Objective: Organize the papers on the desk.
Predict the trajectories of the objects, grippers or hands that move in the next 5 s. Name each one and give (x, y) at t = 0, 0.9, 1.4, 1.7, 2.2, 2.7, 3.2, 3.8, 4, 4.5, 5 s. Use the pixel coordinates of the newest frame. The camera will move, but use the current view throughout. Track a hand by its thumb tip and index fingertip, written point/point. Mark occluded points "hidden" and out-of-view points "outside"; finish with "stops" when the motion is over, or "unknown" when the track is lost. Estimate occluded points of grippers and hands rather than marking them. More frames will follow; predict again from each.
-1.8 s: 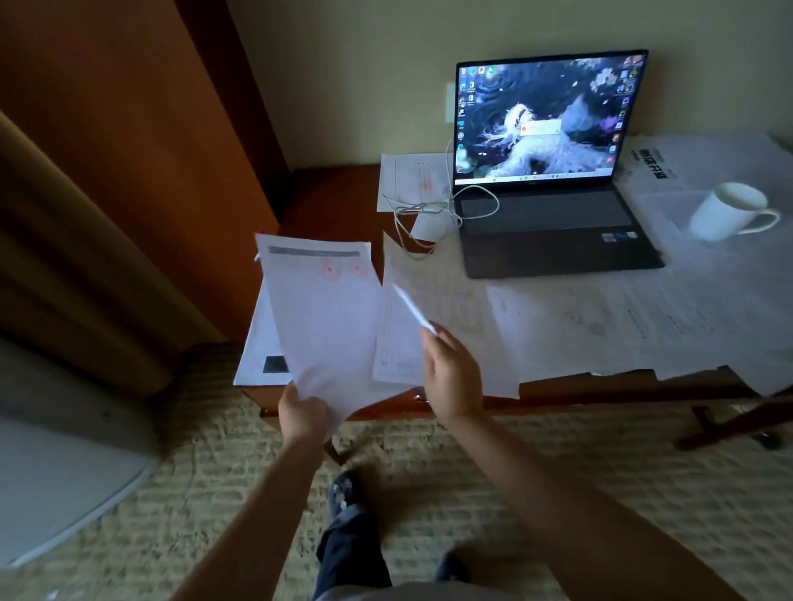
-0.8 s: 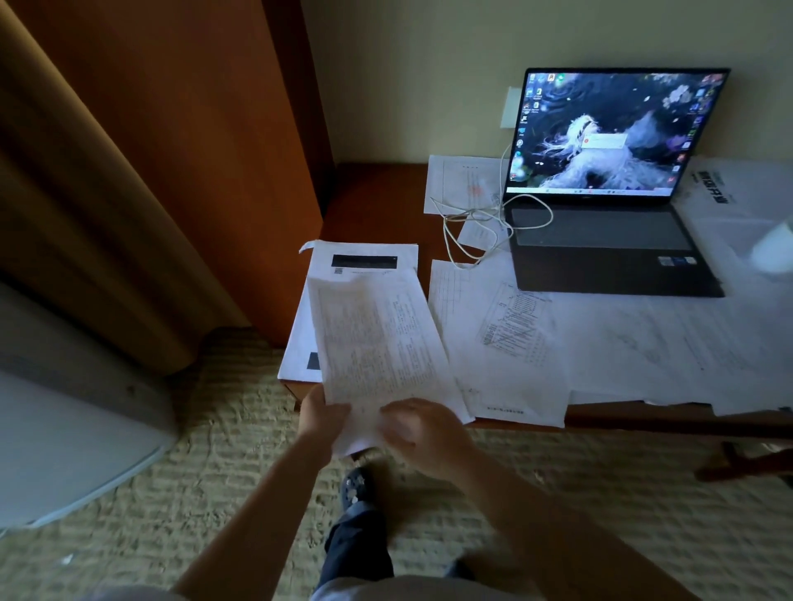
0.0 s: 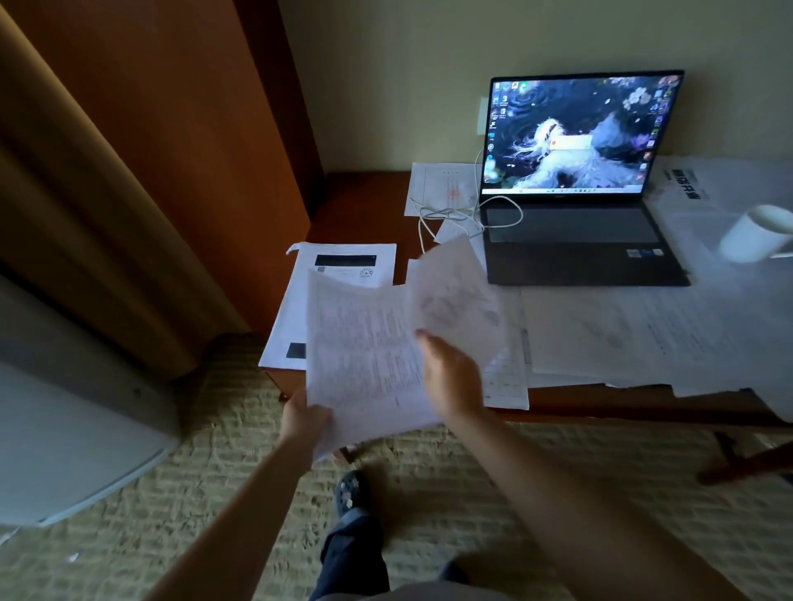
stack of collected papers: (365, 359) (338, 363) (385, 371) (375, 363) (389, 392) (390, 394) (417, 353) (470, 338) (472, 347) (466, 360) (462, 351)
sheet with scribbled diagram: (456, 304) (342, 363) hidden hidden hidden hidden hidden hidden hidden hidden hidden
sheet with a strip of photos: (502, 359) (459, 326) (371, 372) (376, 365) (392, 423) hidden hidden hidden hidden hidden hidden
printed form with round logo: hidden (530, 341) (530, 341) (530, 341) (442, 323) (365, 403) (397, 366) (542, 329) (561, 335) (555, 347) (539, 336)
left hand: (326, 413)/(333, 402) (293, 427)/(298, 403) (326, 389)/(343, 406) (332, 416)/(339, 404) (342, 427)/(352, 404) (335, 389)/(360, 402) (361, 410)/(370, 387) (423, 393)/(422, 379) (433, 408)/(435, 393) (434, 423)/(432, 408) (428, 411)/(427, 393)
right hand: (429, 356)/(416, 334) (457, 363)/(457, 370) (384, 442)/(368, 432) (450, 396)/(446, 375) (407, 392)/(397, 379) (472, 451)/(453, 447) (494, 421)/(491, 408) (559, 387)/(568, 348) (563, 379)/(569, 346) (580, 370)/(578, 367) (561, 369)/(575, 364)

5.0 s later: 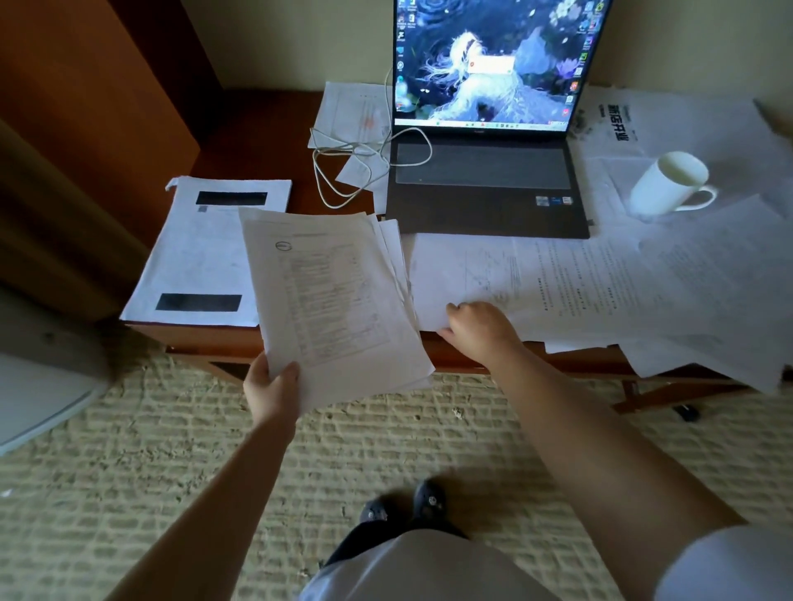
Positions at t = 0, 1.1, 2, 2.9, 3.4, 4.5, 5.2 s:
stack of collected papers: (335, 307) (295, 327) (289, 332) (264, 316) (308, 326) (332, 301) (328, 309)
printed form with round logo: (335, 307) (278, 331) (271, 337) hidden hidden hidden hidden
sheet with faint sketch: (489, 283) (402, 306) (414, 343) (272, 314) (313, 331) hidden hidden
sheet with printed table: hidden hidden (482, 348) (413, 308) (330, 265) (335, 312) (332, 314)
left hand: (291, 370)/(292, 352) (263, 376)/(266, 356) (273, 407)/(284, 375) (228, 395)/(241, 381) (258, 376)/(266, 364) (263, 377)/(276, 363) (265, 390)/(272, 367)
right hand: (441, 324)/(458, 320) (340, 325)/(325, 301) (416, 374)/(460, 382) (404, 345)/(404, 303) (362, 309)/(349, 289) (436, 330)/(436, 299) (452, 311)/(446, 267)

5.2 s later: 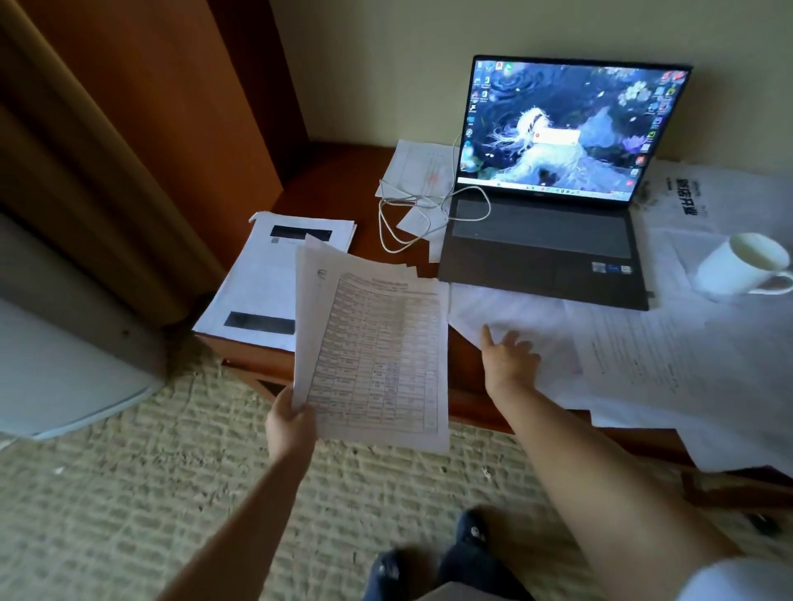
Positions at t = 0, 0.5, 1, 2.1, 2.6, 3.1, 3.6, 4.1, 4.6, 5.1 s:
stack of collected papers: (374, 347) (382, 348) (372, 364) (378, 288) (374, 292) (369, 310) (383, 314) (493, 302) (508, 303) (543, 395)
sheet with printed table: (378, 353) (384, 355) (336, 324) hidden hidden hidden hidden hidden hidden hidden
sheet with dark header bar: (514, 328) (514, 333) (389, 360) (385, 297) (376, 299) (370, 314) (385, 319) (487, 308) (501, 309) (533, 316)
sheet with typed paragraphs: (634, 357) (634, 357) (634, 357) (634, 357) (625, 347) (619, 349) (613, 366) (645, 358) (690, 375) (575, 366)
left hand: (305, 417)/(315, 395) (317, 413)/(327, 386) (332, 427)/(343, 405) (316, 363)/(316, 367) (337, 367)/(338, 363) (331, 385)/(328, 371) (329, 390)/(330, 373) (430, 365)/(433, 355) (465, 373)/(463, 357) (480, 427)/(485, 420)
right hand: (495, 366)/(493, 321) (495, 360)/(495, 342) (355, 426)/(350, 420) (484, 380)/(488, 359) (525, 345)/(519, 343) (546, 407)/(537, 387) (511, 397)/(519, 409) (570, 400)/(596, 368) (636, 405)/(637, 395) (600, 433)/(580, 406)

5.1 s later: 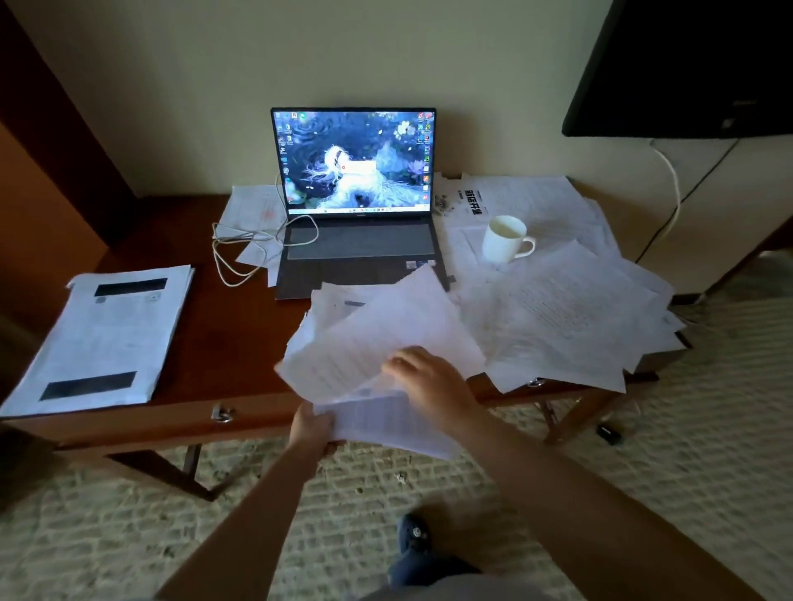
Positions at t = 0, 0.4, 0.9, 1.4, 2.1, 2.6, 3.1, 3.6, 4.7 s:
stack of collected papers: (378, 372) (378, 369) (388, 363) (427, 316) (411, 339) (407, 339) (401, 339) (385, 341) (390, 336)
sheet with dark header bar: (359, 310) (365, 322) hidden hidden hidden hidden hidden (361, 305) (385, 281)
sheet with typed paragraphs: (384, 337) (374, 388) (398, 373) (456, 326) (438, 338) (426, 342) (419, 344) (427, 352) (406, 332)
left hand: (330, 415)/(335, 409) (334, 433)/(341, 417) (348, 439)/(358, 424) (387, 398)/(393, 385) (382, 409)/(386, 397) (389, 404)/(387, 397) (396, 397)/(382, 392) (361, 402)/(363, 393) (347, 372)/(343, 379)
right hand: (414, 385)/(391, 366) (408, 420)/(401, 413) (457, 435)/(435, 392) (536, 377)/(531, 345) (542, 356)/(534, 356) (463, 382)/(476, 373) (472, 375)/(480, 369) (518, 354)/(517, 352) (477, 337)/(478, 331)

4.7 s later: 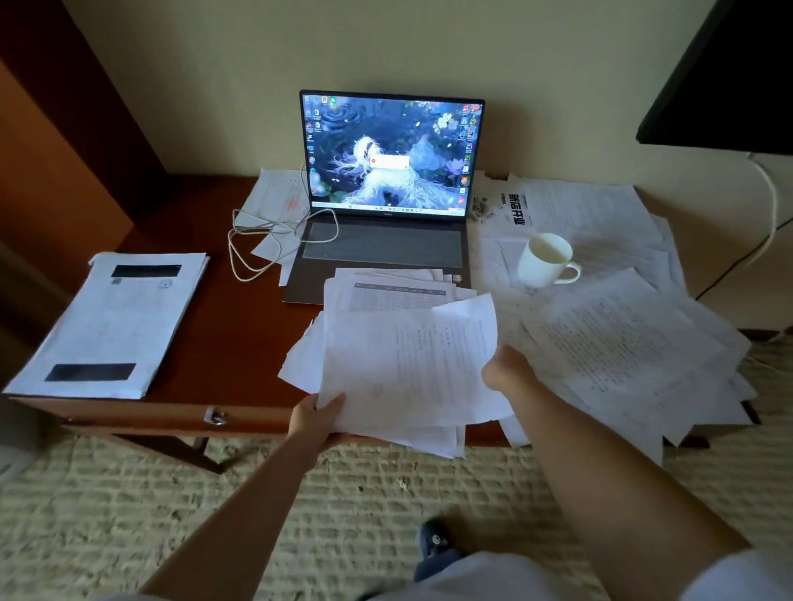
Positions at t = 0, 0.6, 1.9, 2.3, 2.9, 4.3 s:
stack of collected papers: (396, 359) (391, 365) (423, 349) (414, 350) (474, 424) (492, 371)
sheet with typed paragraphs: (411, 363) (401, 381) (427, 356) (419, 361) hidden hidden
sheet with faint handwritten notes: hidden hidden (563, 385) (521, 357) (459, 427) (494, 377)
sheet with handwritten lines: (619, 341) (619, 341) (619, 341) (619, 341) (619, 341) (637, 334)
left hand: (344, 395)/(340, 400) (335, 380)/(342, 396) (353, 420)/(362, 400) (371, 439)/(370, 420) (416, 455)/(438, 473) (447, 437)/(448, 417)
right hand: (494, 375)/(497, 367) (445, 296)/(448, 299) (514, 417)/(527, 397) (577, 390)/(567, 385) (532, 432)/(504, 435) (596, 380)/(583, 384)

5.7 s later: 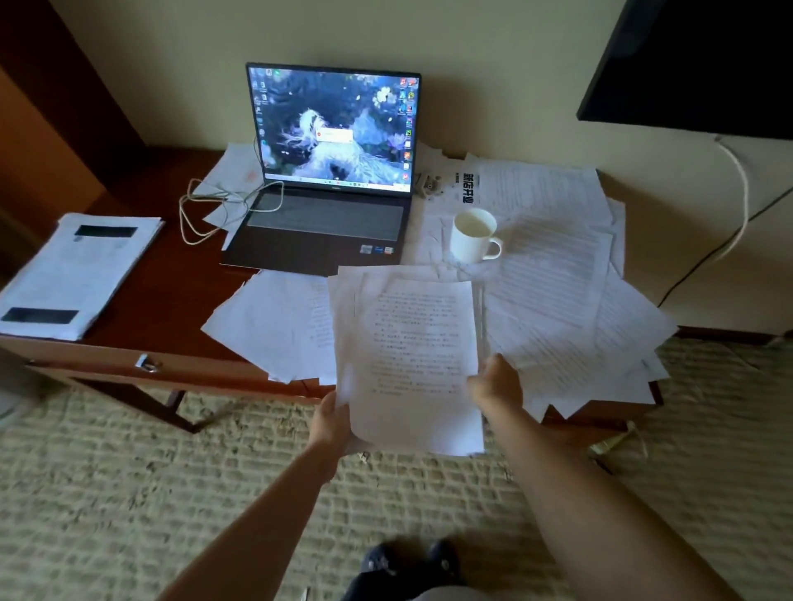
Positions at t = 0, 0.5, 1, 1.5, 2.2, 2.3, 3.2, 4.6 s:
stack of collected papers: (406, 359) (403, 360) (414, 315) (429, 341) (426, 332) (425, 331) (411, 349) (445, 384)
sheet with handwritten lines: (415, 362) (408, 360) (415, 315) (435, 339) (429, 332) (427, 332) hidden hidden
sheet with striped rows: (548, 273) (548, 273) (548, 273) (569, 258) (581, 293) (583, 299) (404, 353) (399, 371)
sheet with printed text lines: (607, 328) (607, 328) (607, 328) (607, 328) (607, 328) (607, 328) (607, 328) (444, 347)
left hand: (354, 397)/(361, 392) (356, 417)/(364, 402) (369, 397)/(372, 379) (402, 406)/(392, 394) (385, 384)/(379, 373) (377, 385)/(372, 371) (379, 400)/(370, 389) (408, 418)/(410, 410)
right hand: (474, 380)/(483, 371) (465, 376)/(466, 366) (541, 341)/(545, 338) (572, 323)/(597, 327) unknown

